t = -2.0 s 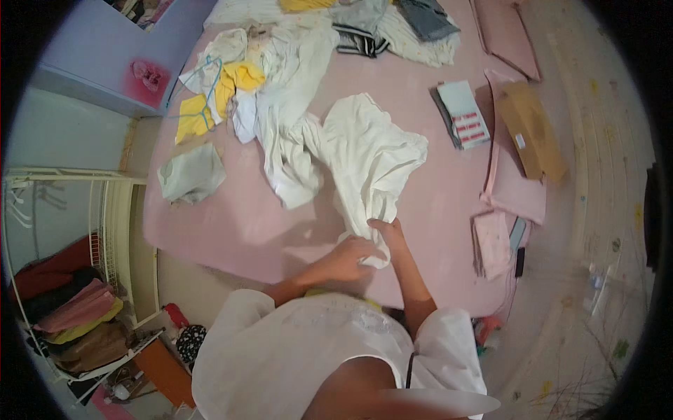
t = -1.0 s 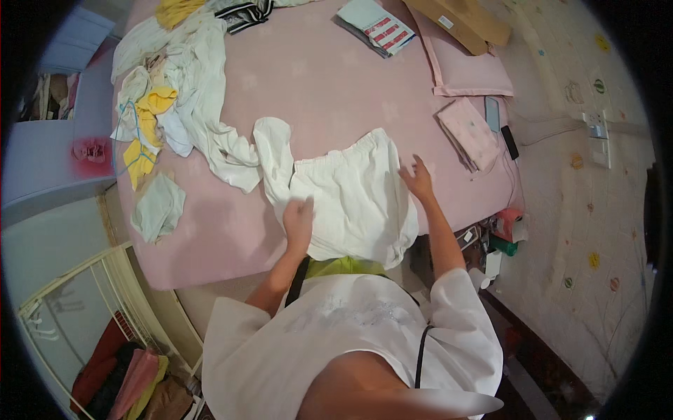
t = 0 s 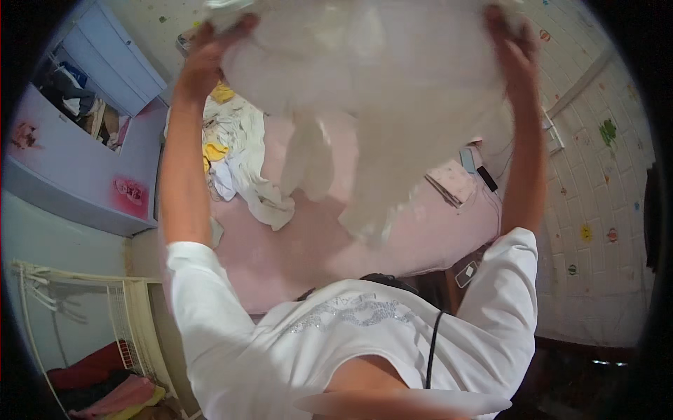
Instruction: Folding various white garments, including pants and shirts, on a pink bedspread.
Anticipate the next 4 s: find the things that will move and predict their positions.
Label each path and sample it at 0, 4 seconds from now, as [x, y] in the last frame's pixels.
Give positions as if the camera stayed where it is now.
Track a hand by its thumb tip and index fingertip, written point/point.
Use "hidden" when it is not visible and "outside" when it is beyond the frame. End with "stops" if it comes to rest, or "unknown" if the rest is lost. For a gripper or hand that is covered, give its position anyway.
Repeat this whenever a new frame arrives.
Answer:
white pants: [368, 89] [304, 57]
left hand: [249, 39]/[257, 29] outside
right hand: [460, 27]/[458, 14] outside

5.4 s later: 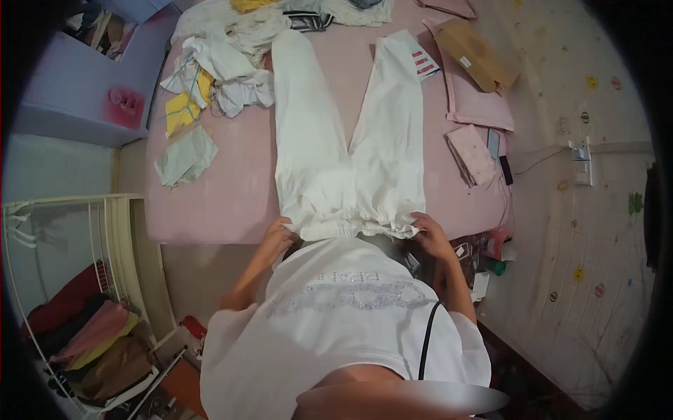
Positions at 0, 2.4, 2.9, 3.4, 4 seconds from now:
white pants: [350, 168] [369, 224] [396, 134] hidden [360, 195]
left hand: [290, 230]/[290, 219] [327, 278]/[324, 263] [358, 85]/[352, 58] unknown
right hand: [423, 236]/[415, 227] [427, 240]/[427, 233] [481, 79]/[477, 65] unknown

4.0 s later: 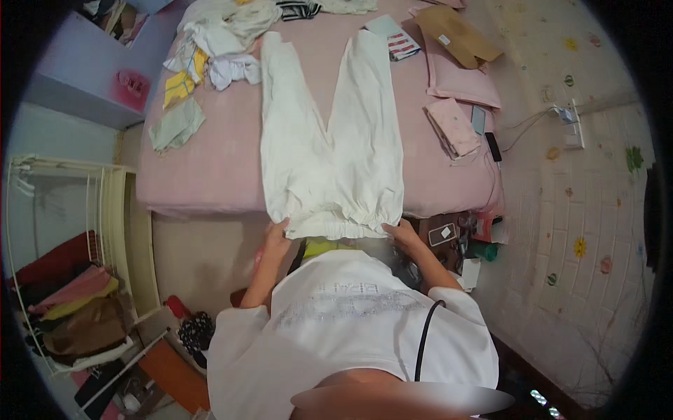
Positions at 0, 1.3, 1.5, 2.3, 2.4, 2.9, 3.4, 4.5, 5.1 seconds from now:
white pants: [331, 157] [296, 153] [298, 155] [304, 160] [307, 161] [300, 172] [295, 158] [289, 188] [262, 166]
left hand: [288, 219]/[287, 210] [298, 218]/[304, 211] [296, 219]/[304, 213] [304, 225]/[307, 217] [307, 238]/[302, 227] [263, 274]/[253, 273] [242, 280]/[238, 282] [227, 293]/[225, 292] [224, 255]/[211, 243]
right hand: [382, 222]/[382, 218] [315, 206]/[311, 199] [309, 226]/[301, 221] [353, 236]/[336, 219] [354, 240]/[337, 229] [358, 121]/[358, 117] [350, 73]/[363, 65] [285, 105]/[282, 87] [277, 244]/[258, 218]

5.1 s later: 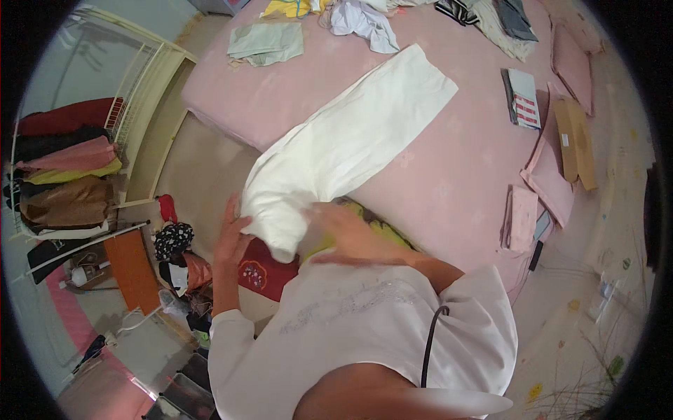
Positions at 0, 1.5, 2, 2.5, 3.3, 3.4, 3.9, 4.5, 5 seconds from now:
white pants: [342, 147] hidden [598, 115] hidden [421, 145] [421, 149] [417, 149] [410, 145] [420, 131]

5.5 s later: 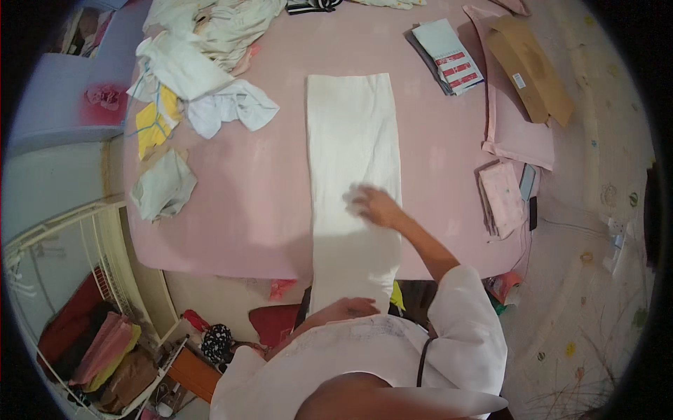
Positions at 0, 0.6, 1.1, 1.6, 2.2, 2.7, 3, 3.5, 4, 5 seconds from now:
white pants: [354, 205] [349, 258] [351, 278] [351, 301] [352, 287] [354, 275] [352, 266] [358, 217] [349, 175] [349, 171]
left hand: [360, 292]/[366, 288] [322, 335]/[328, 319] [324, 342]/[332, 333] [347, 370]/[350, 363] [358, 336]/[367, 316] [363, 274]/[364, 252] [357, 262]/[359, 244] [343, 317]/[365, 274] [342, 134]/[334, 127] [326, 192]/[313, 171]
right hand: [358, 212]/[351, 199] [372, 360]/[356, 335] [374, 341]/[367, 325] [383, 370]/[356, 360] [395, 370]/[383, 366] [397, 365]/[388, 361] [396, 369]/[382, 365] [410, 305]/[393, 285] [366, 127]/[362, 99] [375, 188]/[393, 168]

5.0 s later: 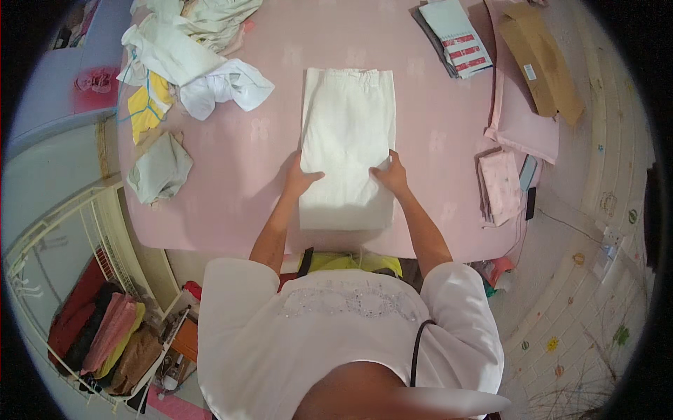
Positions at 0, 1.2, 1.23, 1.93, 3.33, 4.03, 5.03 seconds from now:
white pants: [347, 149] [345, 143] [345, 143] [345, 143] [352, 169] [354, 166] [349, 160]
left hand: [323, 171]/[310, 148] [343, 112]/[341, 94] [343, 110]/[341, 92] [336, 175]/[336, 157] [317, 231]/[313, 229] [303, 146]/[313, 148] [344, 148]/[343, 131]
right hand: [373, 168]/[392, 148] [351, 112]/[356, 94] [350, 111]/[356, 92] [351, 176]/[356, 156] [385, 227]/[386, 228] [404, 141]/[399, 149] [355, 146]/[362, 126]

